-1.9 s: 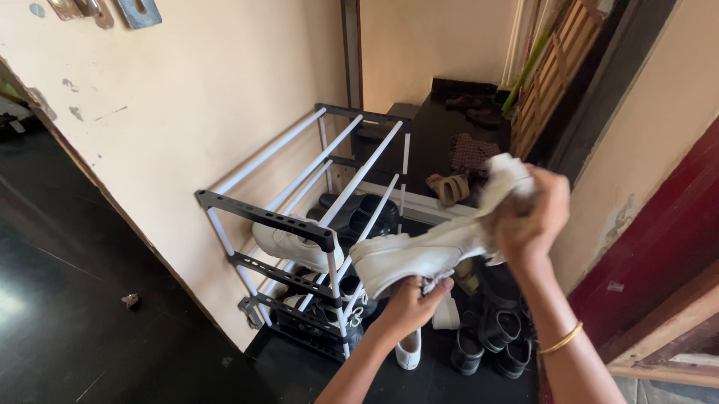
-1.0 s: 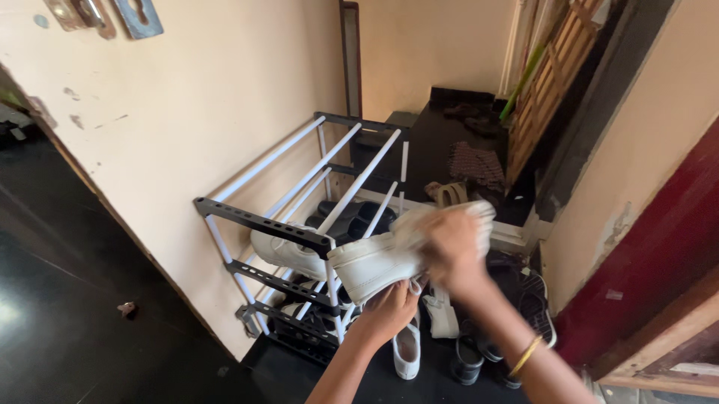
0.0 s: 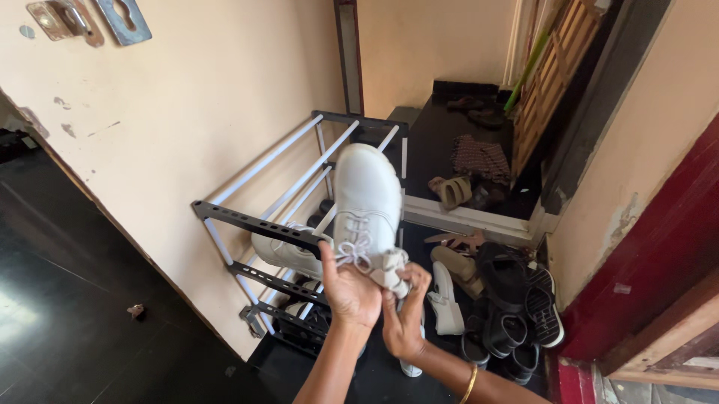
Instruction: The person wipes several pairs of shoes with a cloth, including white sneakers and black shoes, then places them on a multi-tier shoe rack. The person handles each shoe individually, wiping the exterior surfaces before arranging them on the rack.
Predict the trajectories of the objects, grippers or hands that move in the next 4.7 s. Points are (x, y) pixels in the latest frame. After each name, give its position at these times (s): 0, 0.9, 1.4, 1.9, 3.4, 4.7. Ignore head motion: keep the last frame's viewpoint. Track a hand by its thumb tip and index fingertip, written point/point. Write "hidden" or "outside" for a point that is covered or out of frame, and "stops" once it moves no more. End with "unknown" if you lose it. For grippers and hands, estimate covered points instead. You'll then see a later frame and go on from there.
off-white wiping cloth: (390, 270) (406, 211) (389, 258) (475, 194) hidden (376, 253)
white lace-up sneaker: (366, 211) (406, 270) (428, 253) (411, 248) (388, 199) (338, 212)
left hand: (318, 245)/(360, 227) (435, 298)/(426, 286) (418, 296)/(417, 277) (425, 270)/(423, 266) (385, 226)/(394, 217) (296, 296)/(285, 301)
right hand: (387, 290)/(403, 268) (419, 232)/(422, 215) (408, 266)/(388, 256) (490, 206)/(484, 191) (395, 302)/(404, 281) (365, 230)/(373, 218)

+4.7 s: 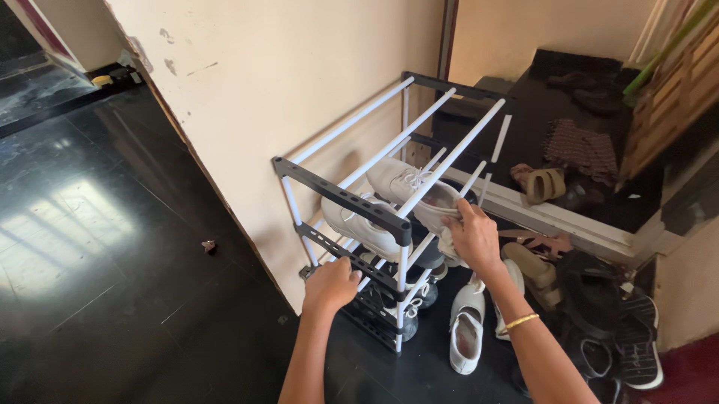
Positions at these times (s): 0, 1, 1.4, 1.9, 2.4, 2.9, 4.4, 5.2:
off-white wiping cloth: (452, 244) (434, 247) (425, 251) (417, 270) (420, 273) (418, 268) (431, 268) (443, 253)
white lace-up sneaker: (416, 191) (403, 200) (401, 197) (400, 191) stops
left hand: (358, 272)/(346, 273) (373, 273)/(358, 270) (369, 275)/(357, 274) (337, 244)/(343, 247) (344, 244)/(344, 246) (307, 222)/(310, 223) (317, 222)/(315, 229) (318, 221)/(317, 227)
right hand: (443, 217)/(455, 205) (417, 213)/(427, 192) (408, 224)/(408, 202) (393, 244)/(394, 224) (395, 246)/(396, 225) (398, 243)/(403, 225) (429, 235)/(423, 222) (441, 220)/(438, 205)

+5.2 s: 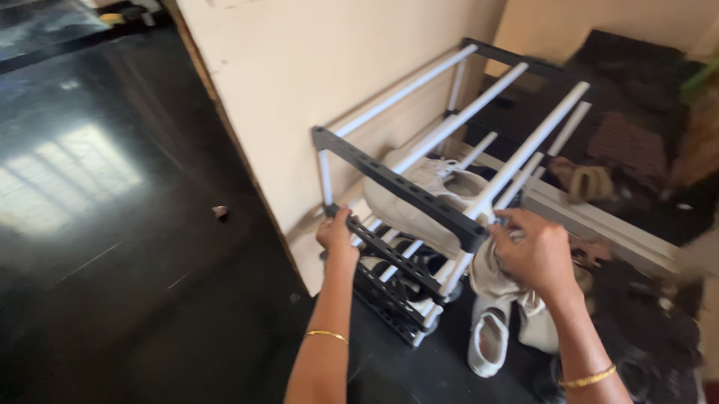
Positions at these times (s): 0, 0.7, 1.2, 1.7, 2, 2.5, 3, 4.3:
off-white wiping cloth: (497, 269) (589, 347) (528, 389) (515, 369) (512, 368) (520, 364) (553, 346) (669, 355)
white strap shoe: (537, 325) (537, 325) (537, 325) (537, 325) (548, 302) (570, 312) (701, 286) outside
left hand: (345, 206)/(343, 213) (359, 226)/(344, 234) (508, 295)/(500, 284) (503, 305)/(503, 303) (487, 307)/(489, 302) (508, 319)/(510, 318) (555, 293)/(567, 299) (614, 313)/(578, 258)
right hand: (500, 231)/(499, 214) (613, 311)/(617, 313) (528, 345)/(533, 339) (513, 335)/(549, 323) (511, 336)/(544, 332) (532, 334)/(538, 337) (560, 309)/(574, 292) outside

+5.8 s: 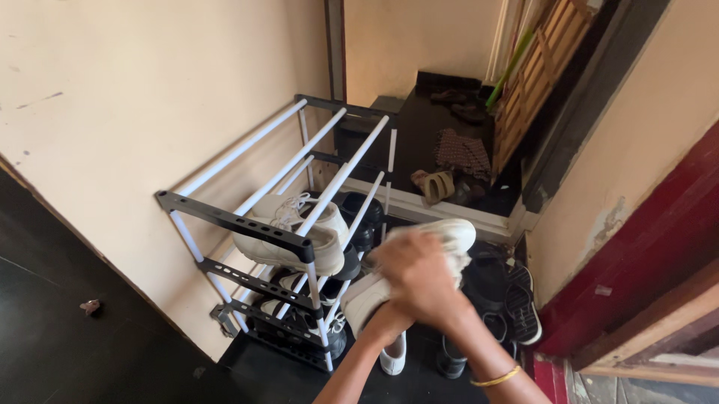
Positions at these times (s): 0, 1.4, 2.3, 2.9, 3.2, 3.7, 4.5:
off-white wiping cloth: (440, 252) (437, 241) (498, 248) (367, 289) (451, 244) (439, 250) (435, 257)
white strap shoe: (404, 269) (398, 232) (410, 262) (417, 271) (391, 269) (393, 274) (405, 238)
left hand: (427, 303)/(422, 283) (380, 245)/(389, 235) (425, 274)/(426, 263) (436, 287)/(427, 270) (410, 281)/(418, 262) (415, 292)/(420, 280) (365, 248)/(389, 234)
right hand: (389, 268)/(378, 255) (428, 254)/(433, 236) (507, 239)/(523, 225) (392, 306)/(362, 291) (466, 263)/(449, 244) (428, 273)/(421, 258) (417, 274)/(425, 259)

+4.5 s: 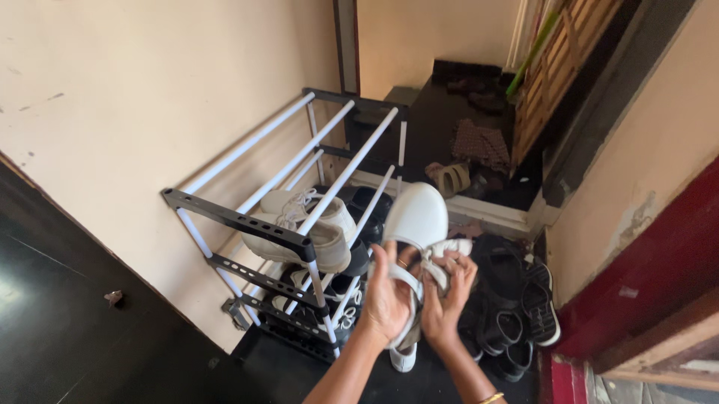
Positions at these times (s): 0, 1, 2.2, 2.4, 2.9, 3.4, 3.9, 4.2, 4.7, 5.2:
off-white wiping cloth: (445, 258) (394, 373) (420, 228) (401, 206) (394, 203) (433, 279) (430, 373) (425, 372) (426, 328) (427, 306)
white strap shoe: (411, 241) (362, 231) (363, 159) (345, 149) (335, 148) (344, 159) stops
white strap shoe: (403, 357) (403, 357) (403, 357) (403, 357) (403, 357) (403, 357) (403, 357) (404, 334) (439, 263) (451, 237)
left hand: (371, 249)/(397, 234) (342, 238)/(359, 213) (407, 282)/(413, 283) (403, 286)/(407, 285) (396, 288)/(399, 286) (398, 287)/(401, 283) (394, 290)/(396, 288) (392, 287)/(394, 287) (420, 289)/(425, 295) (424, 256)/(437, 244)
right hand: (426, 275)/(435, 260) (367, 334)/(380, 316) (403, 188)/(412, 180) (385, 172)/(392, 164) (380, 169)/(385, 159) (421, 244)/(434, 241) (405, 335)/(429, 339) (406, 343)/(416, 344) (436, 290)/(440, 287) (434, 273)/(441, 268)

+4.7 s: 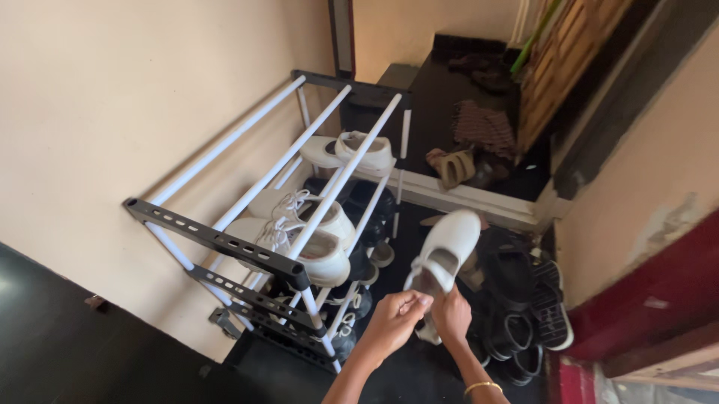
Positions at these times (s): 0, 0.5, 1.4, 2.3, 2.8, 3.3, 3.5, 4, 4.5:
off-white wiping cloth: (429, 330) (432, 315) (446, 248) (529, 212) (466, 255) (406, 359) (453, 283) (434, 295) (429, 321)
white strap shoe: (443, 258) (462, 284) (459, 325) (459, 317) (433, 294) (396, 277) (381, 269) (394, 272) (405, 282)
left hand: (427, 301)/(431, 304) (434, 270)/(447, 252) (479, 308)/(464, 271) (483, 306)/(451, 256) (383, 253)/(408, 234) (348, 242)/(373, 226) (338, 240)/(369, 212) (342, 244)/(369, 227) (348, 250)/(384, 227)
right hand: (440, 290)/(443, 286) (442, 283)/(450, 277) (429, 270)/(438, 250) (499, 217)/(526, 211) (446, 271)/(471, 256) (402, 338)/(401, 312) (464, 275)/(476, 264) (421, 309)/(443, 289) (442, 289)/(445, 281)

